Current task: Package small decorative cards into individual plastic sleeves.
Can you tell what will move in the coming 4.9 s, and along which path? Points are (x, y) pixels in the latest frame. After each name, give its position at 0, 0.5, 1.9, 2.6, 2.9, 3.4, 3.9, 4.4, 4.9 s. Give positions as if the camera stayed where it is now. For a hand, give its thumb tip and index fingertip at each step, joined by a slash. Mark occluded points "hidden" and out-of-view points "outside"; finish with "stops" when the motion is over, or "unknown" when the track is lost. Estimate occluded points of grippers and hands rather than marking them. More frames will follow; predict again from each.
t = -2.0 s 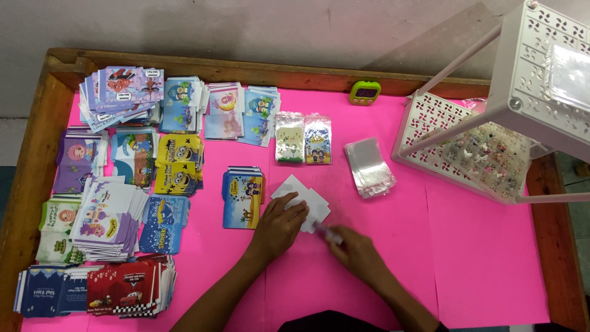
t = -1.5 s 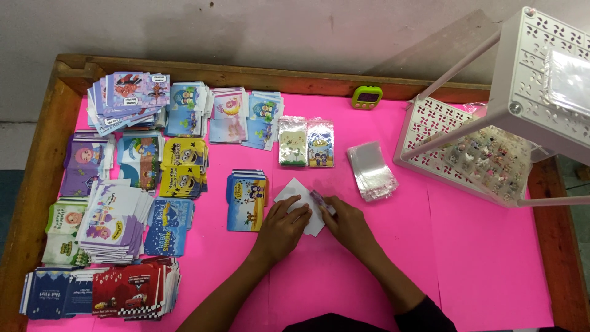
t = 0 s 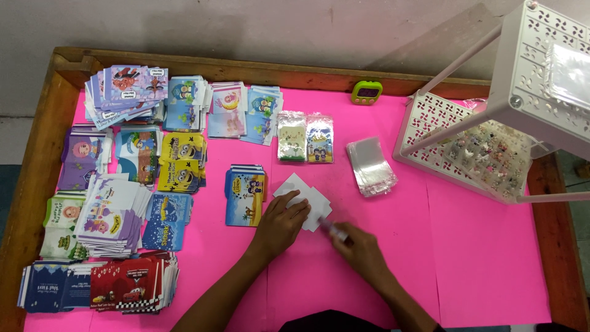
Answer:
paper envelope card with blue desert print and white reverse: (302, 202) (300, 202) (312, 206) (316, 208) stops
small translucent glue stick: (333, 230) (322, 200) (403, 196) (403, 191) stops
left hand: (304, 214)/(308, 206) (306, 216)/(310, 208) (319, 243)/(318, 214) (316, 232)/(319, 221) (315, 230)/(321, 223) (310, 233)/(320, 230) (309, 235)/(321, 234) stops
right hand: (334, 239)/(335, 227) (322, 209)/(325, 201) (390, 206)/(399, 198) (365, 232)/(378, 229) (332, 226)/(333, 224) (331, 227)/(334, 224) (330, 228)/(334, 225) (330, 228)/(335, 225) (336, 221)/(336, 219)

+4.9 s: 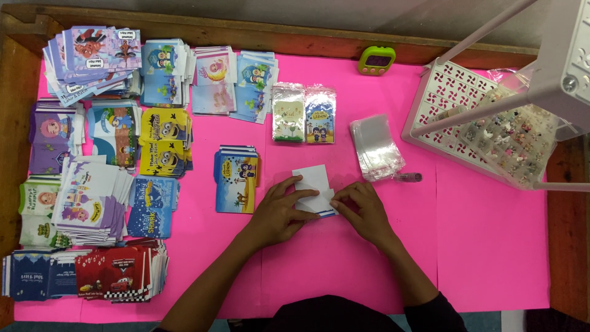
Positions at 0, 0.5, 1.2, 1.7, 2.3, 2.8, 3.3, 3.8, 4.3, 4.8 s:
left hand: (303, 219)/(317, 218) (303, 219)/(318, 218) (304, 220)/(318, 218) (303, 220)/(317, 215) (300, 222)/(316, 210) (299, 222)/(315, 211) (298, 222)/(316, 207) (299, 220)/(317, 198) stops
right hand: (333, 203)/(334, 201) (328, 213)/(333, 204) (330, 213)/(336, 203) (337, 214)/(340, 202) (307, 219)/(320, 233) (321, 217)/(329, 230) (338, 216)/(345, 228) (321, 219)/(328, 229) (325, 217)/(334, 229) (326, 216)/(333, 226)

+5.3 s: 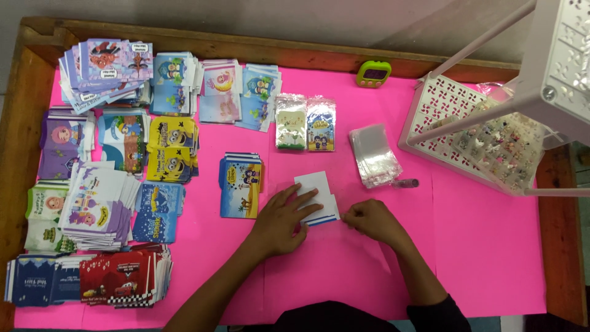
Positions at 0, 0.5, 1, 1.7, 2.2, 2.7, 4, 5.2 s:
paper envelope card with blue desert print and white reverse: (316, 197) (310, 208) (309, 207) stops
left hand: (303, 227)/(319, 207) (324, 226)/(318, 206) (325, 210)/(327, 194) (324, 208)/(325, 197) (323, 207)/(323, 196) (311, 207)/(323, 192) stops
right hand: (346, 218)/(351, 228) (330, 207)/(334, 189) (330, 208)/(330, 194) (334, 207)/(334, 199) (334, 206)/(334, 197) (343, 212)/(332, 192) (356, 216)/(343, 196) (326, 190)/(340, 206)

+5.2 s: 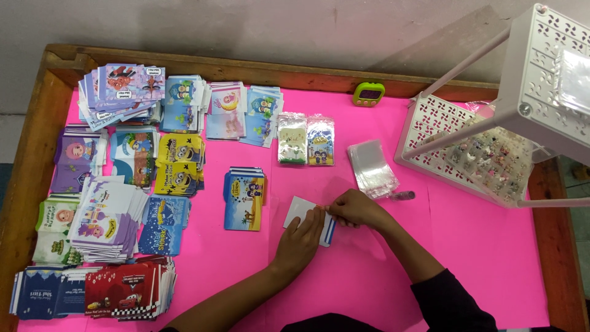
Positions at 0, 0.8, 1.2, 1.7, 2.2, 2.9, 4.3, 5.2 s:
paper envelope card with blue desert print and white reverse: (310, 220) (309, 220) (310, 221) (311, 220) (310, 221) (311, 219) (328, 197) (325, 217)
left hand: (312, 226)/(322, 209) (312, 225)/(320, 211) (311, 226)/(322, 210) (310, 227)/(321, 209) (312, 227)/(322, 209) (310, 222)/(320, 211) (315, 224)/(312, 229) (323, 233)/(321, 232)
right hand: (325, 207)/(338, 223) (324, 205)/(341, 220) (320, 205)/(332, 220) (342, 214)/(352, 229) (336, 212)/(346, 229) (334, 217)/(339, 215) (339, 213)/(332, 220) (340, 219)/(331, 205)

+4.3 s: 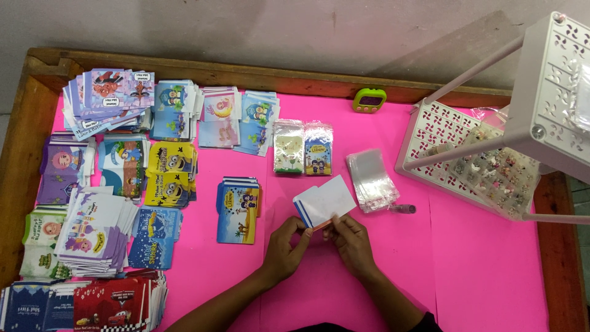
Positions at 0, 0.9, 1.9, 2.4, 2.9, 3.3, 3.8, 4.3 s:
paper envelope card with blue desert print and white reverse: (324, 202) (320, 223) (314, 211) (315, 213) (315, 215) (315, 216) (320, 225) (322, 231)
left hand: (310, 231)/(307, 236) (318, 240)/(316, 239) (306, 216)/(306, 217) (306, 219)/(307, 218) (305, 220)/(307, 222) (306, 221)/(306, 223) (308, 228)/(309, 230) (309, 233)/(311, 233)
right hand: (335, 218)/(328, 226) (336, 226)/(327, 211) (324, 228)/(328, 213) (326, 229)/(330, 214) (325, 232)/(333, 218) (326, 233)/(334, 221) (325, 233)/(329, 232) (328, 229)/(331, 235)

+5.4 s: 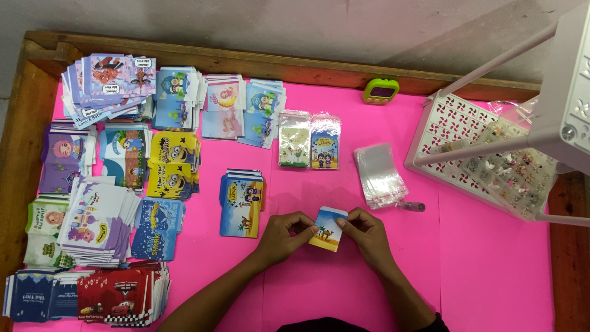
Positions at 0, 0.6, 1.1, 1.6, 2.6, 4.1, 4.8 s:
paper envelope card with blue desert print and white reverse: (328, 229) (328, 228) (330, 228) (323, 231) (317, 246) (316, 244) (307, 226)
left hand: (316, 229)/(316, 229) (314, 228)/(317, 229) (317, 228)/(318, 228) (318, 227)/(313, 205) (316, 223)/(317, 224) (318, 226)/(317, 226) (295, 205)/(296, 208)
right hand: (337, 221)/(341, 226) (340, 218)/(339, 223) (344, 218)/(335, 216) (332, 230)/(329, 236) (325, 231)/(320, 236) (320, 229)/(317, 233) (340, 216)/(333, 213)

